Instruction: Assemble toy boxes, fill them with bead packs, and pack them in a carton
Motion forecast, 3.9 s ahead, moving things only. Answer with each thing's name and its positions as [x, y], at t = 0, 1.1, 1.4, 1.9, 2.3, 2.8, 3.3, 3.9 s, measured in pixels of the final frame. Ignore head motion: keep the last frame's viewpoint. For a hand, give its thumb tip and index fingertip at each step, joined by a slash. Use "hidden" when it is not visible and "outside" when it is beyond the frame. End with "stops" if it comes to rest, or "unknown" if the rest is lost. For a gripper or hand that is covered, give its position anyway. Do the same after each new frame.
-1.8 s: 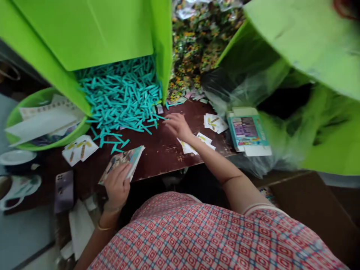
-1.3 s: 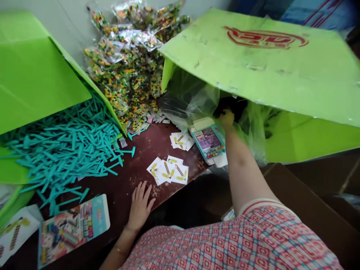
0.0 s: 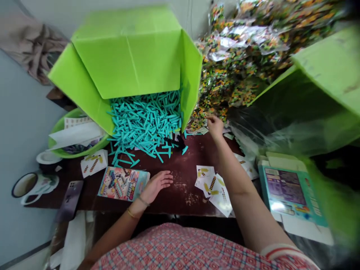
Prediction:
teal printed toy box: [124, 184] [124, 184] [124, 184] [124, 184] [124, 184] [124, 184] [122, 200] [142, 231]
black plastic pegboard: [179, 142] [159, 171] [166, 175] [155, 188] [165, 189] [180, 179] [183, 193] [109, 264]
clear pack of colored beads: [208, 118] [154, 173] [162, 180] [153, 196] [162, 190] [174, 181] [177, 191] hidden
teal T-shaped tool: hidden [173, 157] [173, 157] [175, 160] [161, 190] [181, 179] [191, 189] [134, 238]
left hand: [167, 172]/[171, 172] [160, 171]/[161, 170] [165, 170]/[167, 171] [154, 189]/[154, 186] [164, 185]/[163, 185] [168, 211]/[165, 191] [102, 221]/[112, 207] [121, 208]/[127, 210]
right hand: [206, 117]/[203, 117] [168, 170]/[165, 162] [172, 167]/[169, 161] [174, 172]/[171, 168] [168, 202]/[168, 191] [186, 185]/[188, 180] [192, 193]/[196, 185] [121, 264]/[123, 239]

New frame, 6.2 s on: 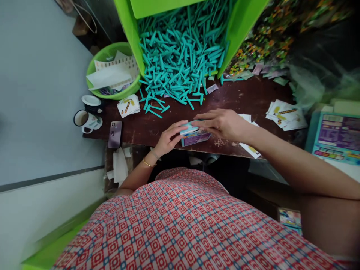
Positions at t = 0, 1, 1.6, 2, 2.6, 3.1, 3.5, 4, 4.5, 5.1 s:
teal printed toy box: [195, 134] [138, 127] stops
teal printed toy box: [339, 137] [339, 137] [350, 138] [338, 134] [232, 126] [199, 138] [185, 153] [184, 152] [186, 156] [186, 157]
left hand: [183, 138]/[189, 131] [159, 130]/[149, 120] [186, 137]/[184, 128] [186, 141]/[184, 134] [222, 141]/[220, 125] [196, 129]/[184, 110] [177, 132]/[177, 139] [171, 135]/[178, 130] [169, 139]/[177, 136] [180, 148]/[180, 137]
right hand: [201, 133]/[190, 128] [328, 138]/[327, 137] [319, 115]/[340, 109] outside [282, 134]/[287, 121] [218, 133]/[216, 124] [202, 130]/[200, 142] [188, 133]/[184, 133] [186, 142]/[180, 140] [190, 142]/[184, 139]

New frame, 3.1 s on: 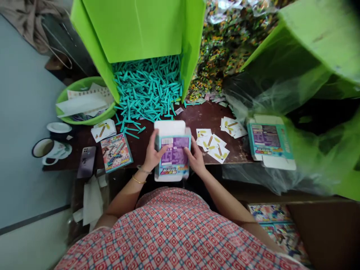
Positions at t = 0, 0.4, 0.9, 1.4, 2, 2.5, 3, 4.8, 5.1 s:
teal printed toy box: [173, 153] [163, 169] [161, 169] [163, 173] [164, 173] [164, 173] [160, 143] [150, 150] [149, 150]
small pink packet: [179, 111] [179, 111] [179, 111] [179, 111] [179, 111] [179, 111] [179, 111] [177, 116] [181, 137]
left hand: [168, 145]/[156, 130] [152, 149]/[153, 156] [147, 153]/[154, 148] [146, 157]/[153, 153] [157, 165]/[156, 154] [154, 163]/[155, 160] [138, 146]/[133, 137] [133, 152]/[143, 150] [136, 153]/[146, 149]
right hand: [185, 146]/[183, 140] [173, 146]/[174, 156] [161, 150]/[159, 150] [160, 157]/[156, 157] [165, 158]/[160, 156] [168, 162]/[165, 154] [163, 157]/[163, 140] [175, 115]/[171, 109] [174, 148]/[177, 137]

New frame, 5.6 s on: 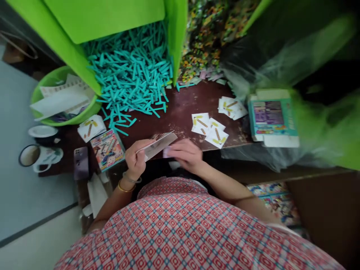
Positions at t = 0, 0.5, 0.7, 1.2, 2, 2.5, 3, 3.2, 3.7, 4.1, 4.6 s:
teal printed toy box: [158, 146] [153, 135] [154, 133] [154, 133] [154, 133] [154, 133] [154, 133] [154, 133] [154, 133] [152, 136] [142, 137]
teal T-shaped tool: hidden hidden hidden [179, 83] [160, 126] [183, 127] hidden hidden hidden hidden hidden
clear pack of colored beads: hidden hidden hidden hidden [178, 99] [181, 119] [183, 132] [199, 129] [179, 129] [203, 121] [184, 137]
black plastic pegboard: hidden hidden hidden hidden hidden hidden [341, 82] [217, 118] [192, 130] [217, 121] [198, 136]
left hand: [142, 149]/[153, 143] [167, 155]/[168, 147] [171, 153]/[170, 144] [161, 141]/[163, 138] [160, 120]/[164, 116] [185, 119]/[187, 115] [186, 128]/[189, 125] [191, 116]/[203, 122] [187, 132]/[191, 131] [166, 155]/[167, 143] [135, 144]/[130, 136]
right hand: [172, 155]/[164, 154] [238, 104]/[237, 101] [221, 107]/[218, 107] [182, 89]/[178, 86] [172, 108]/[174, 97] [229, 101]/[225, 100] [337, 90]/[334, 85] [232, 130]/[224, 127] [191, 133]/[188, 130] [214, 125]/[214, 122] [194, 143]/[197, 135]

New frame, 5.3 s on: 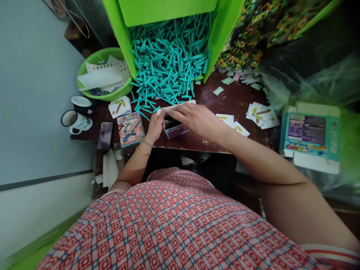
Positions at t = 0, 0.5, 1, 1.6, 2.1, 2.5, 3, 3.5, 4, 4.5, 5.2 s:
teal printed toy box: [177, 122] [186, 129] [196, 134] [187, 118] [188, 117] [188, 115] [183, 118] [183, 119] [179, 119] [129, 125] [130, 125]
black plastic pegboard: [172, 121] [181, 118] [206, 109] hidden hidden hidden hidden hidden hidden hidden hidden
left hand: [163, 107]/[167, 115] [173, 103]/[174, 112] [185, 106]/[180, 119] [172, 98]/[176, 109] [177, 115]/[178, 108] [183, 115]/[180, 110] [178, 116]/[181, 107] [174, 119]/[178, 112] [170, 133]/[165, 125] [143, 134]/[133, 122] [188, 147]/[191, 138]
right hand: [174, 123]/[166, 118] [184, 117]/[178, 117] [205, 99]/[201, 96] [191, 117]/[187, 119] [193, 109]/[195, 98] [207, 98]/[193, 95] [190, 115]/[182, 112] [188, 120]/[180, 113] [208, 117]/[209, 101] [247, 135]/[250, 129] [285, 125]/[307, 120]

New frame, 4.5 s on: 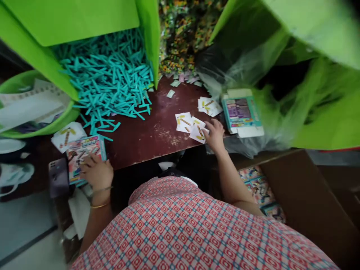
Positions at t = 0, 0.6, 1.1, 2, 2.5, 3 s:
teal printed toy box: [241, 113] [244, 111] [218, 83] [139, 158] [142, 162] [139, 167]
left hand: [108, 160]/[92, 152] [160, 156]/[160, 146] [166, 151]/[164, 137] [137, 146]/[133, 139] unknown
right hand: [204, 129]/[204, 122] [225, 113]/[236, 105] [212, 110]/[207, 104] [156, 144]/[155, 134] [148, 138]/[146, 135] [142, 147]/[139, 144]

